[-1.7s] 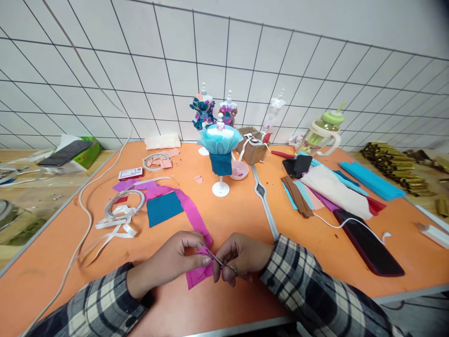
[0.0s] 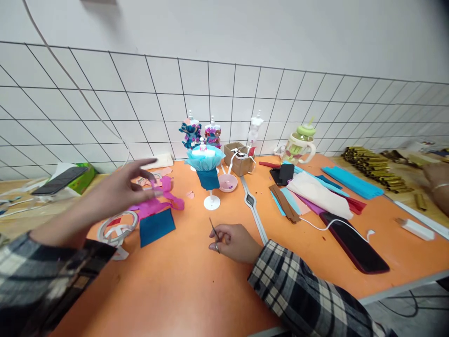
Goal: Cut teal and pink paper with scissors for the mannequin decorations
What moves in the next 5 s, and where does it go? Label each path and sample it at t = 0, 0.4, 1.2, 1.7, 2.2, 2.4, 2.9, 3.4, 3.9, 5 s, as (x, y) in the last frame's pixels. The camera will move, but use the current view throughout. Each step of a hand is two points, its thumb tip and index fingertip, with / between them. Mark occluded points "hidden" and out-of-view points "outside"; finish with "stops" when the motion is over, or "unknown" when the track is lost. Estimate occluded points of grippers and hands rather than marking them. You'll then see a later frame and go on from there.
small metal scissors: (215, 235) (217, 234) (219, 226) (224, 221) (213, 254) (228, 222) (226, 224) (213, 251) (214, 253) (213, 249)
small pink paper piece: (148, 182) (202, 247) (203, 253) (195, 243) (193, 248) (197, 251) (201, 252) (196, 248) stops
right hand: (209, 248)/(210, 240) (208, 246)/(208, 241) (205, 240)/(210, 232) (212, 234)/(213, 231) (206, 263)/(212, 256) (212, 236)/(214, 230) (215, 233)/(219, 228) (207, 267)/(215, 263) (206, 267)/(215, 264) (203, 266)/(218, 263)

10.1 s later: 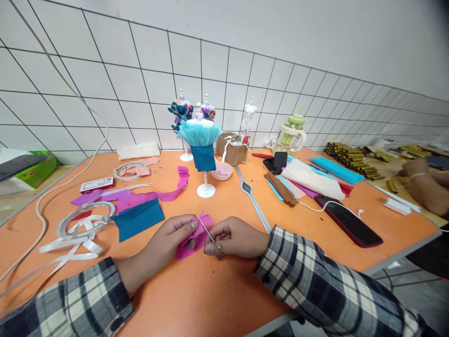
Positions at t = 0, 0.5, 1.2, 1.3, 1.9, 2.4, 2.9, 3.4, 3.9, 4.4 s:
small metal scissors: (211, 238) (211, 238) (211, 239) (212, 239) (211, 240) (210, 240) (210, 239) (211, 240) (213, 234) (219, 211)
small pink paper piece: (194, 238) (193, 239) (194, 239) (194, 239) (194, 239) (192, 239) (193, 237) (192, 238) (192, 236) (197, 228)
left hand: (203, 223)/(191, 240) (202, 222)/(192, 238) (202, 223)/(192, 241) (202, 223)/(193, 241) (203, 224)/(192, 241) (204, 224)/(192, 243) (203, 223)/(192, 243) (198, 222)/(189, 242) (198, 221)/(189, 239) (201, 217)/(197, 230)
right hand: (199, 260)/(207, 256) (199, 262)/(212, 255) (200, 263)/(209, 256) (201, 263)/(210, 256) (200, 264)/(210, 257) (199, 264)/(209, 260) (200, 265)/(207, 258) (201, 263)/(206, 257) (203, 253)/(210, 248) (205, 227)/(209, 221)

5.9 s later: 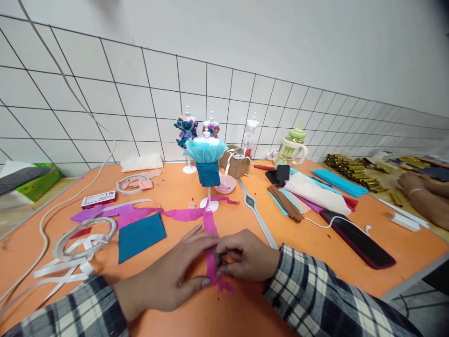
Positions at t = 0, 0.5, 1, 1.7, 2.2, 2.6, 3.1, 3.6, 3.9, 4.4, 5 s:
small metal scissors: (220, 261) (227, 239) (227, 233) (225, 256) (222, 268) stops
small pink paper piece: (211, 251) (204, 245) (206, 253) (197, 252) (199, 253) (201, 255) (202, 258) stops
left hand: (207, 278)/(221, 247) (202, 237)/(201, 226) (209, 247)/(204, 251) (199, 232)/(192, 240) unknown
right hand: (214, 278)/(216, 268) (210, 260)/(211, 235) (207, 254)/(217, 242) (212, 275)/(214, 274) (207, 300)/(214, 291) (209, 304)/(215, 293) (211, 301)/(212, 293) (211, 296)/(214, 290) stops

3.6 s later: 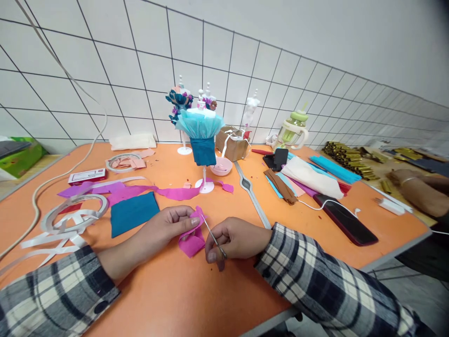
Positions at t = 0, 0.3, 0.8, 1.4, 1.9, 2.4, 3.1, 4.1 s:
left hand: (203, 218)/(196, 229) (204, 220)/(200, 228) (207, 223)/(199, 228) (208, 224)/(200, 229) (208, 224)/(199, 232) (208, 226)/(199, 232) (207, 228)/(197, 230) (195, 220)/(192, 226)
right hand: (203, 266)/(206, 262) (203, 266)/(206, 263) (202, 267)/(204, 263) (203, 267)/(206, 265) (203, 271)/(209, 265) (201, 270)/(209, 265) (200, 267)/(208, 267) (201, 264)/(206, 251)

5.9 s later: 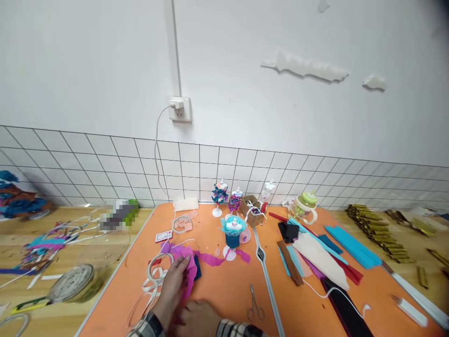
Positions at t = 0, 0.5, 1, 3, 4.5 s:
small pink paper piece: (188, 274) (193, 269) hidden (205, 292) (208, 289)
right hand: outside/(176, 329) (244, 248)/(240, 246) (260, 211)/(261, 208) unknown

